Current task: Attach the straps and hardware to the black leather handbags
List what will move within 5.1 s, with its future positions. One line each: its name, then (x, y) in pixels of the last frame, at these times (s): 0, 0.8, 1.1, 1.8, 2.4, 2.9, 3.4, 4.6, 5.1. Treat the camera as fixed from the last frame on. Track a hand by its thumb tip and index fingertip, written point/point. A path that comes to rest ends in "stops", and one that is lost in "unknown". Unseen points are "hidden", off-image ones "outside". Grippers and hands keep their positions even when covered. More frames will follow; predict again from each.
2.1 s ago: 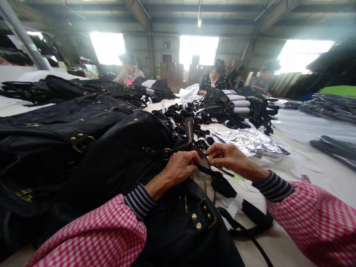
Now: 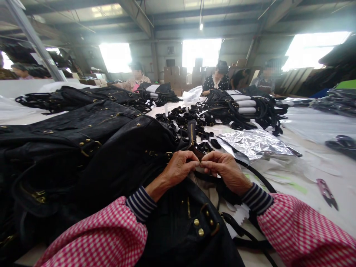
black leather handbag with brass buckles: (164, 211) (164, 212) (164, 212) (163, 211) (163, 211) (164, 212) (164, 218) (160, 203) (172, 199)
bundled black shoulder strap: (233, 199) (231, 198) (230, 198) (231, 199) (230, 198) (234, 197) (241, 209) hidden hidden
left hand: (200, 163)/(199, 166) (199, 163)/(199, 165) (200, 162)/(199, 165) (201, 165)/(199, 167) (199, 164)/(198, 166) (202, 163)/(200, 166) (184, 194)/(198, 195) (200, 156)/(192, 166) (202, 179)/(207, 164)
right hand: (202, 163)/(203, 164) (199, 163)/(201, 165) (201, 163)/(202, 165) (201, 164)/(201, 166) (201, 162)/(200, 165) (200, 162)/(202, 165) (242, 214)/(232, 192) (188, 177)/(190, 176) (220, 180)/(220, 182)

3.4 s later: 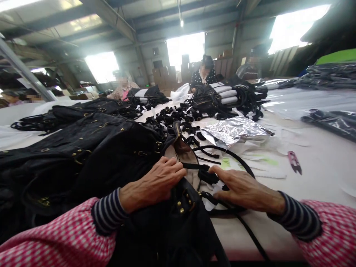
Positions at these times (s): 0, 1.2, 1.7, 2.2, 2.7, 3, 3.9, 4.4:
black leather handbag with brass buckles: (150, 204) (144, 191) (158, 189) (168, 179) (167, 180) (167, 182) (169, 186) (161, 194)
left hand: (167, 183)/(180, 182) (173, 148)/(165, 157) (184, 169)/(189, 155) (192, 131)/(185, 136) (181, 125)/(179, 131) (180, 126)/(178, 130) (215, 199)/(228, 203) (213, 215)/(204, 207)
right hand: (217, 190)/(210, 175) (172, 169)/(173, 167) (198, 166)/(199, 169) (192, 139)/(187, 136) (188, 134)/(187, 136) (197, 142)/(196, 146) (232, 156)/(226, 156) (226, 205)/(226, 208)

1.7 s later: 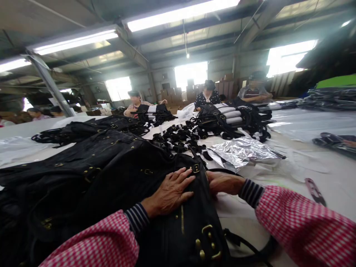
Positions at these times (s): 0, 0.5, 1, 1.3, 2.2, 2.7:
black leather handbag with brass buckles: (164, 215) (173, 202) (173, 203) (172, 207) (176, 212) (168, 222)
left hand: (192, 192)/(196, 176) (198, 150)/(191, 155) (188, 144)/(186, 149) (186, 144)/(185, 149) (228, 233)/(244, 240) (227, 254)/(216, 243)
right hand: (207, 190)/(207, 193) (198, 158)/(194, 155) (195, 154)/(194, 155) (204, 163)/(204, 166) (243, 180)/(236, 180) (241, 242)/(242, 246)

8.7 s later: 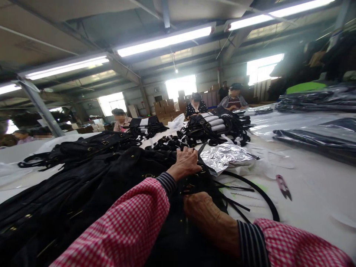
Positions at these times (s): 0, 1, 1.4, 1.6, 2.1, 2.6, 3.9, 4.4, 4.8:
black leather handbag with brass buckles: (170, 197) (171, 216) (165, 214) (164, 229) (152, 238) (147, 237) outside (141, 248) (146, 216)
left hand: (203, 167)/(198, 157) (184, 153)/(183, 154) (227, 241)/(228, 223) outside/(240, 238) (164, 190)/(155, 180) (156, 190)/(154, 175) unknown
right hand: (194, 210)/(185, 202) (205, 175)/(203, 168) (241, 254)/(235, 247) (233, 239)/(231, 232) outside/(202, 258) (161, 266)/(164, 236) unknown

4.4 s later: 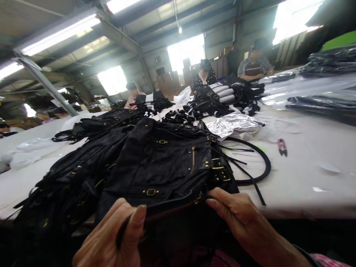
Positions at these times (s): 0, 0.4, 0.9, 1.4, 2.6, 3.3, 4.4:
black leather handbag with brass buckles: (164, 174) (163, 164) (160, 171) (165, 168) (173, 165) (166, 173) (174, 160)
right hand: (208, 203)/(207, 212) (216, 167)/(216, 175) (210, 156)/(215, 166) (208, 167)/(207, 164) (218, 76)/(219, 77) (197, 154)/(195, 154) (196, 167)/(192, 169)

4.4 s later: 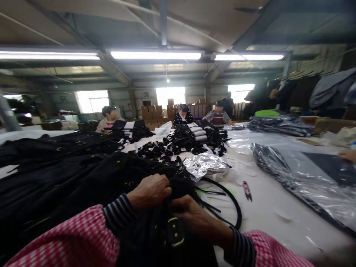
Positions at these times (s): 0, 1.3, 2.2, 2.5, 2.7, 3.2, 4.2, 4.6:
black leather handbag with brass buckles: (142, 211) (129, 221) (133, 210) (132, 219) (137, 223) (137, 217) (139, 219) (132, 221)
left hand: (168, 189)/(161, 196) outside/(181, 224) (126, 241)/(127, 231) (162, 214)/(173, 217) (168, 200)/(172, 201) (150, 193)/(164, 194) (181, 184)/(180, 185) (162, 200)/(162, 199)
right hand: (168, 220)/(163, 224) (165, 208)/(174, 214) (183, 177)/(184, 172) (172, 169)/(169, 163) (172, 171)/(171, 164) (175, 196)/(174, 197) (164, 207)/(156, 200) (176, 220)/(161, 210)

